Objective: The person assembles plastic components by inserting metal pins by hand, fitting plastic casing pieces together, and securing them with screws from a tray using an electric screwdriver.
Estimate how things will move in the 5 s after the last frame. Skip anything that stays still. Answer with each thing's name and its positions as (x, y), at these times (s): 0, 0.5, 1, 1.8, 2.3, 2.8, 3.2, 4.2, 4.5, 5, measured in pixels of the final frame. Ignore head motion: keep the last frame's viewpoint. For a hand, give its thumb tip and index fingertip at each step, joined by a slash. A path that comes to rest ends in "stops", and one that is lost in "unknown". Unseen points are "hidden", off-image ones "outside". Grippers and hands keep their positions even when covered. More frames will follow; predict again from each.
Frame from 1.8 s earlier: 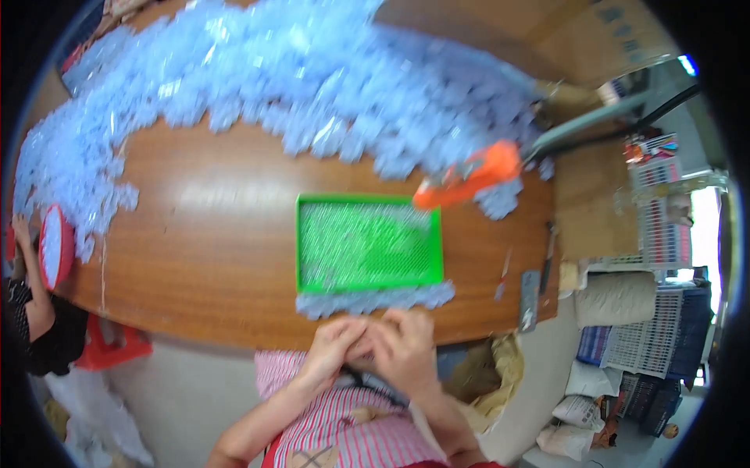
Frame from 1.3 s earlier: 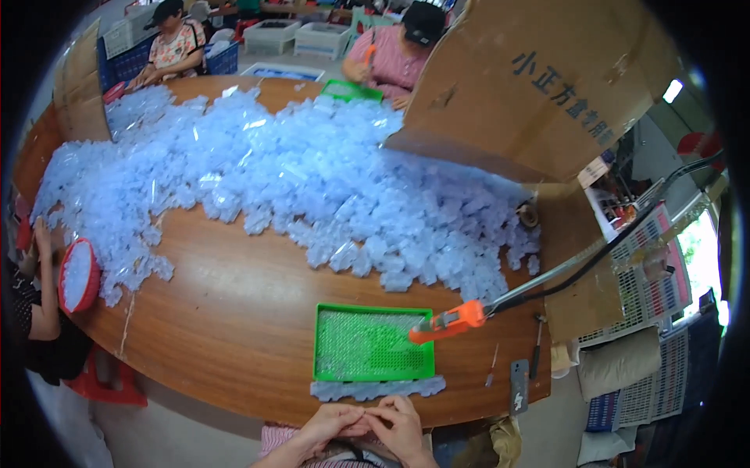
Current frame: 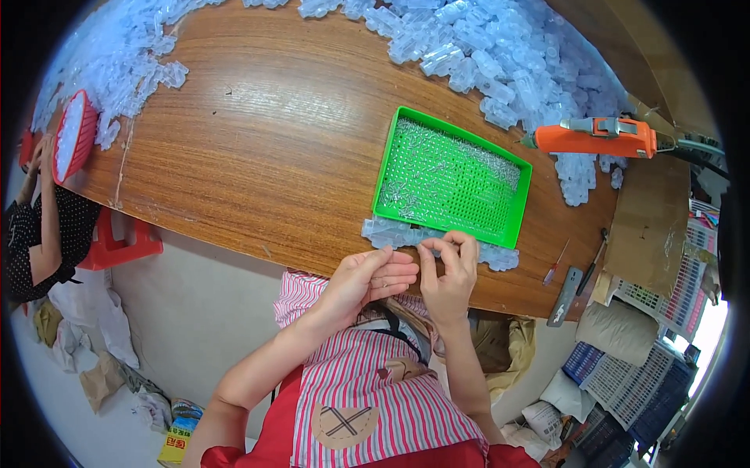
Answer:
small metal pins: hidden hidden (389, 281) hidden hidden hidden hidden (364, 272) stops
right hand: (425, 249)/(430, 246) (436, 267)/(443, 260) (412, 289)/(419, 283) (425, 281)/(431, 273) (415, 261)/(423, 255) (414, 250)/(419, 243) (415, 249)/(419, 243) (390, 282)/(398, 275) (403, 253)/(411, 246) (398, 253)/(402, 246)

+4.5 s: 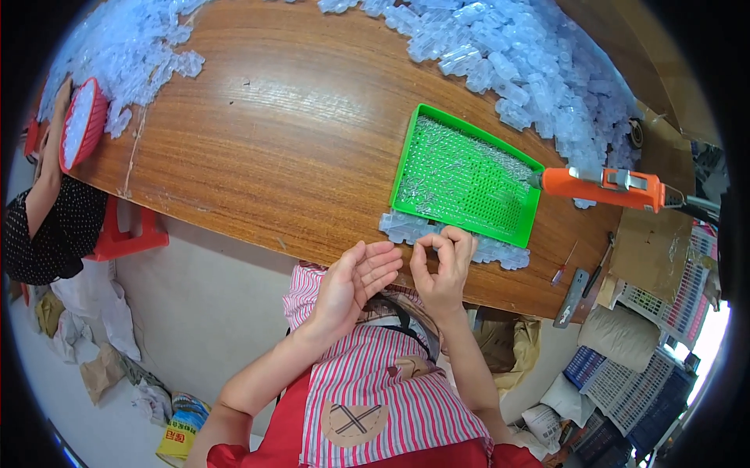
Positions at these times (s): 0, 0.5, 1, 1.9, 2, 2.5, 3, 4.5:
orange electric screwdriver: (602, 187) (602, 187) (602, 187) (602, 187) (602, 187) (602, 187) (602, 187) (604, 214)
translucent blue plastic casing: (401, 227) (401, 227) (401, 227) (401, 227) (401, 227) (401, 227) (395, 226) (378, 274)
left hand: (359, 243)/(387, 245) (359, 241)/(388, 242) (348, 226)/(423, 246) (388, 259)/(404, 271) (391, 261)/(405, 273) (386, 246)/(375, 232) (386, 241)/(379, 216) (373, 283)/(371, 261)
right hand: (417, 249)/(426, 242) (412, 249)/(416, 242) (398, 279)/(405, 270) (403, 277)/(407, 265) (405, 277)/(411, 264) (403, 238)/(407, 231) (398, 242)/(398, 231) (545, 168)/(548, 150)

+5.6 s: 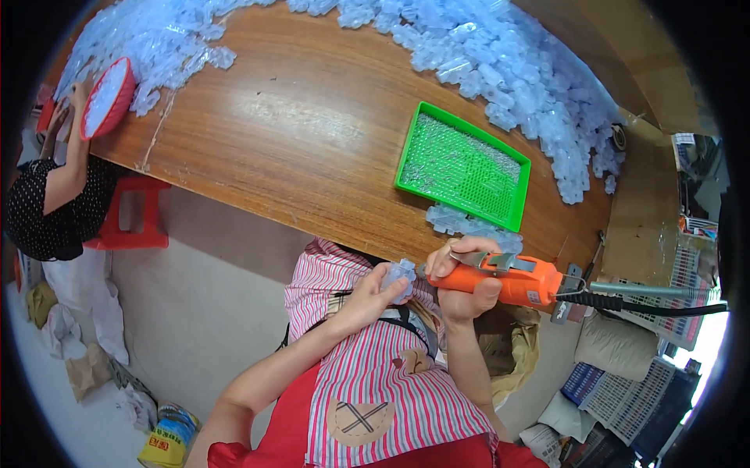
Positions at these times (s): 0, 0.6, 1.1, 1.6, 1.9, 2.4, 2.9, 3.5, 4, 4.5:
orange electric screwdriver: (497, 277) (477, 293) (504, 281) (497, 280) (485, 277) (468, 290) (505, 280) (480, 285) (516, 265) (569, 246)
translucent blue plastic casing: (400, 278) (401, 281) (400, 278) (401, 268) (402, 267) (400, 265) (389, 267) (395, 268) (396, 265) (350, 179)
left hand: (404, 278)/(405, 272) (406, 279)/(405, 277) (405, 279)/(404, 272) (400, 273)/(394, 267) (401, 274)/(393, 269) (402, 276)/(392, 270) (394, 273)/(379, 264) (401, 275)/(385, 267) (399, 271)/(382, 263) (387, 205)/(383, 179)
right hand: (501, 290)/(458, 243) (460, 310)/(440, 265) (504, 308)/(457, 246) (503, 307)/(460, 247) (487, 296)/(445, 246) (447, 306)/(427, 257) (513, 307)/(471, 247) (470, 303)/(446, 257) (519, 288)/(491, 219) (557, 231)/(552, 210)

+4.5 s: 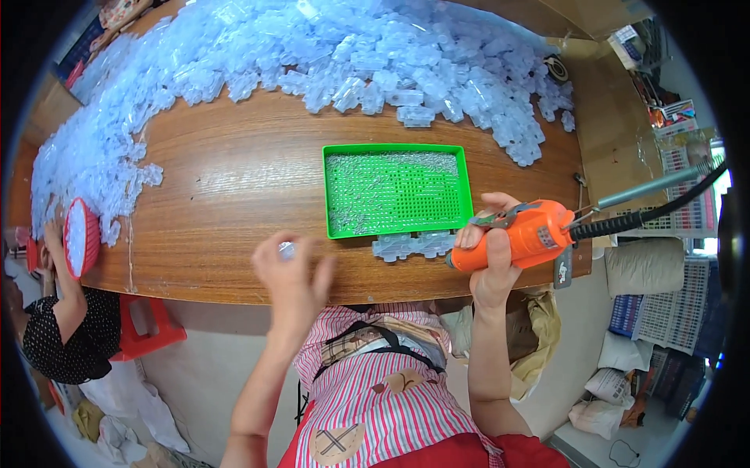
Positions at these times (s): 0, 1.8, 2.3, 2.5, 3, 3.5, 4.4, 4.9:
orange electric screwdriver: (513, 239) (429, 313) (416, 323) (455, 312) (433, 309) (424, 321) (443, 314) (429, 320)
translucent blue plastic casing: (394, 247) (379, 312) (380, 312) (375, 313) (377, 306) (375, 304) (366, 308) (367, 308)
left hand: (329, 259)/(315, 238) (373, 308)/(382, 310) (376, 308)/(382, 308) (369, 311)/(377, 304) (379, 310)/(377, 307) (381, 310)/(378, 307) (375, 313)/(365, 307) (375, 311)/(364, 308)
right hand: (492, 228)/(486, 203) (444, 344)/(389, 295) (399, 356)/(371, 298) (495, 356)/(416, 287) (454, 342)/(394, 290) (426, 361)/(381, 300) (466, 350)/(400, 295) (435, 359)/(387, 300)

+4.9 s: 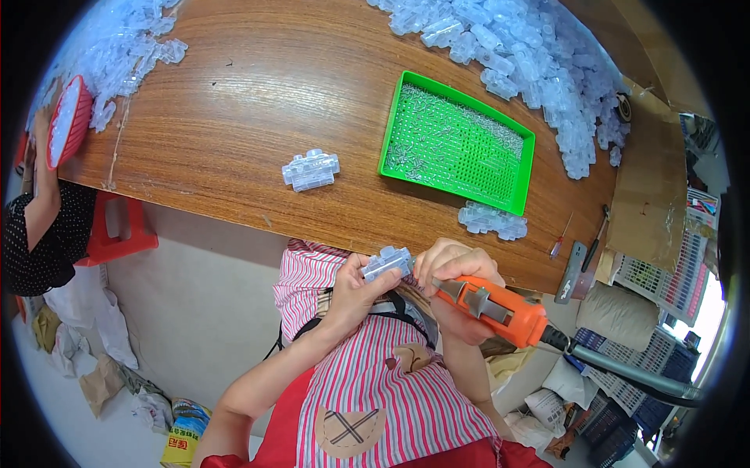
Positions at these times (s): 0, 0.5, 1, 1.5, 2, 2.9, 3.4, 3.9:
orange electric screwdriver: (490, 308) (496, 287) (577, 270) (572, 278) (573, 282) (498, 301) (489, 302) (479, 299)
translucent blue plastic casing: (387, 264) (382, 267) (287, 145) stops
translucent blue plastic casing: (477, 218) (477, 218) (477, 218) (477, 218) (453, 233) (388, 268) stops
left hand: (394, 270)/(380, 263) (391, 271)/(379, 261) (312, 180)/(285, 163) (438, 207)/(449, 191) (450, 259)/(452, 227) (386, 266)/(388, 269) stops
right hand: (486, 352)/(441, 270) (505, 324)/(447, 253) (602, 294)/(566, 237) (593, 306)/(560, 240) (594, 309)/(560, 247) (507, 343)/(459, 264) (488, 333)/(452, 271) (453, 338)/(426, 258)

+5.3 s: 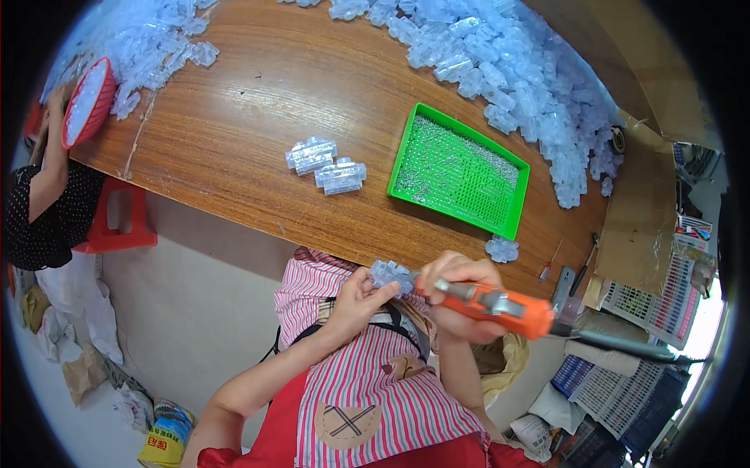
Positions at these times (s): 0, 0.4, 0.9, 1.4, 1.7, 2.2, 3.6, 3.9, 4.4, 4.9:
orange electric screwdriver: (490, 305) (500, 301) (477, 310) (507, 286) (553, 208) (521, 132) (550, 214) (499, 292) (484, 305) (478, 303)
translucent blue plastic casing: (391, 277) (382, 275) (384, 279) (388, 283) (331, 215) (311, 189) (332, 199) stops
translucent blue plastic casing: (502, 249) (502, 249) (502, 249) (502, 249) (502, 249) (492, 236) (387, 286) (393, 281) stops
left hand: (393, 285)/(389, 274) (390, 282)/(378, 272) (393, 285)/(381, 280) (399, 286)/(388, 279) (334, 226)/(309, 202) (307, 185)/(288, 155) (394, 287)/(397, 288) (399, 283)/(399, 283) stops
right hand: (494, 331)/(454, 279) (515, 347)/(462, 269) (474, 352)/(436, 278) (533, 324)/(479, 246) (568, 217)/(549, 181) (475, 235)/(518, 224) (547, 208)/(536, 177) (504, 302)/(464, 253) (470, 310)/(441, 267) (449, 309)/(434, 261)

